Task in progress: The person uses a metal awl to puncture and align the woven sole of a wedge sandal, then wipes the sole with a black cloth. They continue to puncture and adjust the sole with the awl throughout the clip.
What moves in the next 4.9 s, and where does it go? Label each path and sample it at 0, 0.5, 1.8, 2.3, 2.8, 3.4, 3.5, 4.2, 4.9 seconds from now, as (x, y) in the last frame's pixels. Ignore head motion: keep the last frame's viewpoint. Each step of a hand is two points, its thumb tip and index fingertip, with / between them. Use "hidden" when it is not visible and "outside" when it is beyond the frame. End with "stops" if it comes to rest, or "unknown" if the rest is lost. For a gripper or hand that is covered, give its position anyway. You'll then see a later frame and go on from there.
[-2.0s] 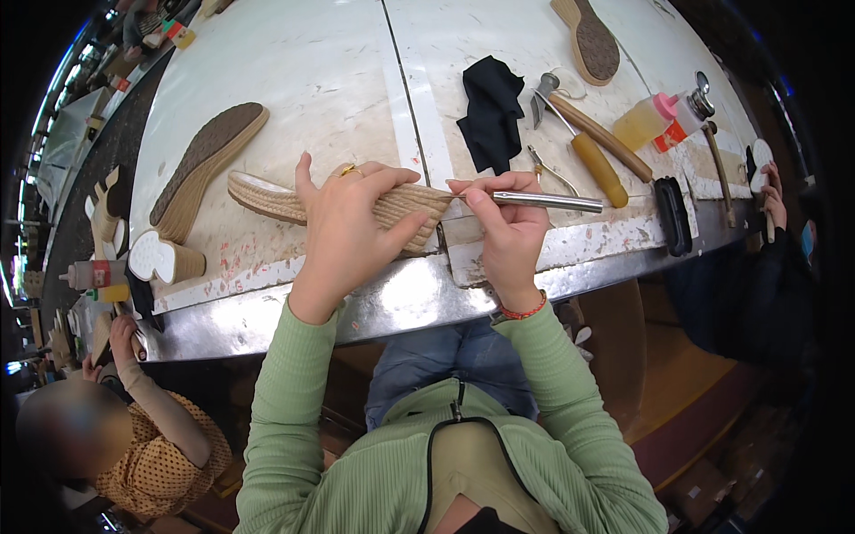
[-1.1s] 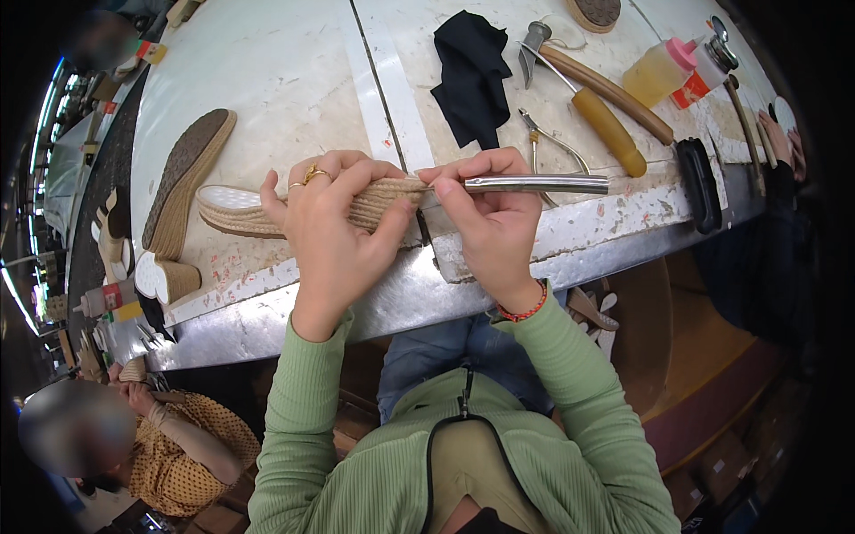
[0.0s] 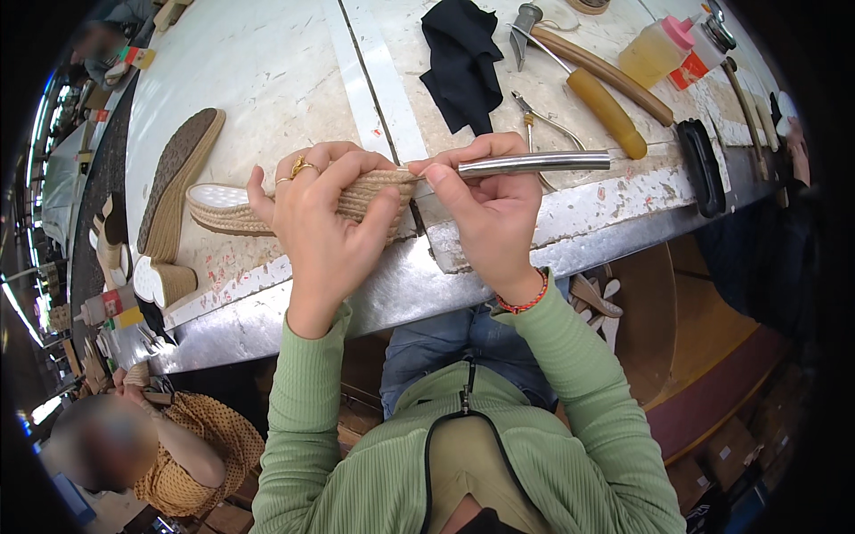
metal awl: (518, 163) (522, 167) (512, 182) (509, 163) (514, 169) (513, 180) stops
right hand: (433, 171)/(459, 151) (438, 174)/(462, 156) (424, 185)/(451, 165) (417, 173)/(444, 149) (422, 176)/(454, 154) (422, 186)/(453, 161) stops

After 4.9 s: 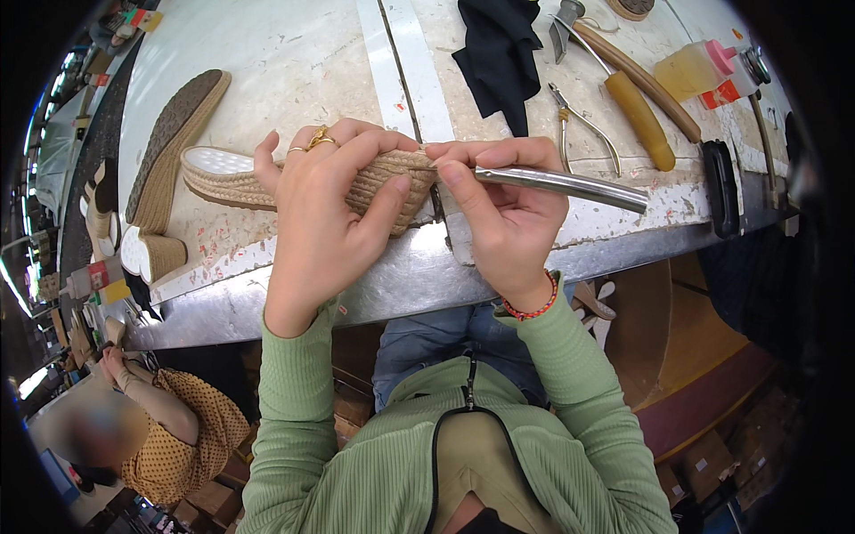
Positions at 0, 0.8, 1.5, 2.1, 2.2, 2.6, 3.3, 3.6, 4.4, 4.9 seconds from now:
metal awl: (545, 180) (548, 167) (544, 170) (548, 170) (545, 170) (546, 170) (543, 171) (534, 195) (541, 187) (538, 189)

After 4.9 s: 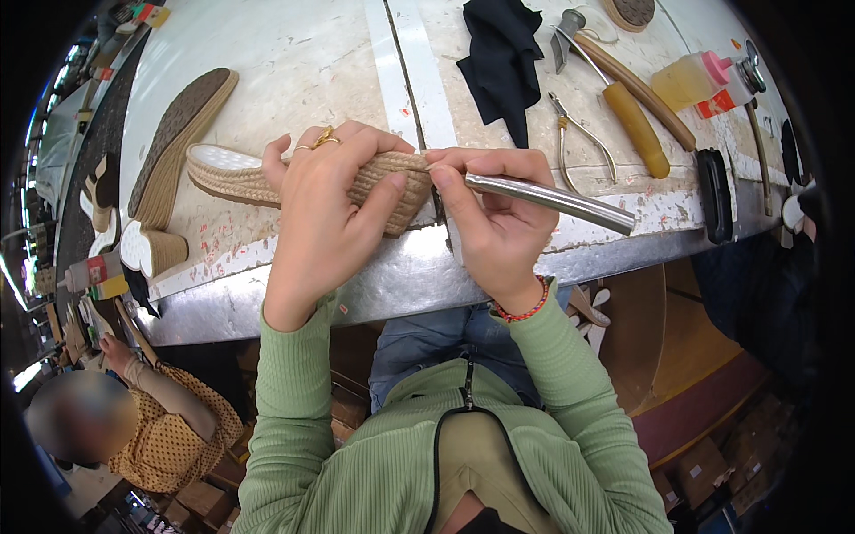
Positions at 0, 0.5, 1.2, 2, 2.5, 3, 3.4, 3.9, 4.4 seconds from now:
metal awl: (536, 194) (541, 147) (538, 162) (533, 189) (532, 179) (536, 173) (532, 174) (528, 163) (525, 158)
right hand: (439, 177)/(473, 160) (449, 148)/(482, 132) (448, 157)/(482, 141) (437, 170)/(471, 157) (440, 170)/(468, 154) (445, 168)/(476, 150) (444, 169)/(475, 151) (435, 160)/(463, 141) (440, 156)/(470, 139)

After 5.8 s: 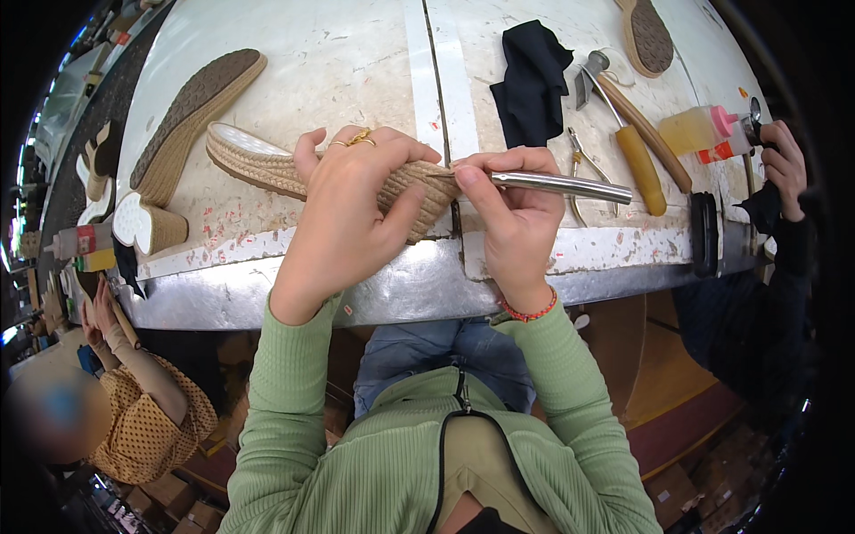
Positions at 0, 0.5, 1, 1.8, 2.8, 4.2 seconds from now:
left hand: (412, 185)/(429, 165) (407, 177)/(426, 166) (409, 179)/(426, 167) (410, 181)/(429, 167) (408, 180)/(428, 171) (409, 178)/(399, 154)
right hand: (466, 173)/(497, 159) (470, 171)/(499, 161) (463, 170)/(492, 161) (462, 172)/(490, 158) (456, 179)/(487, 169) (452, 162)/(479, 158)

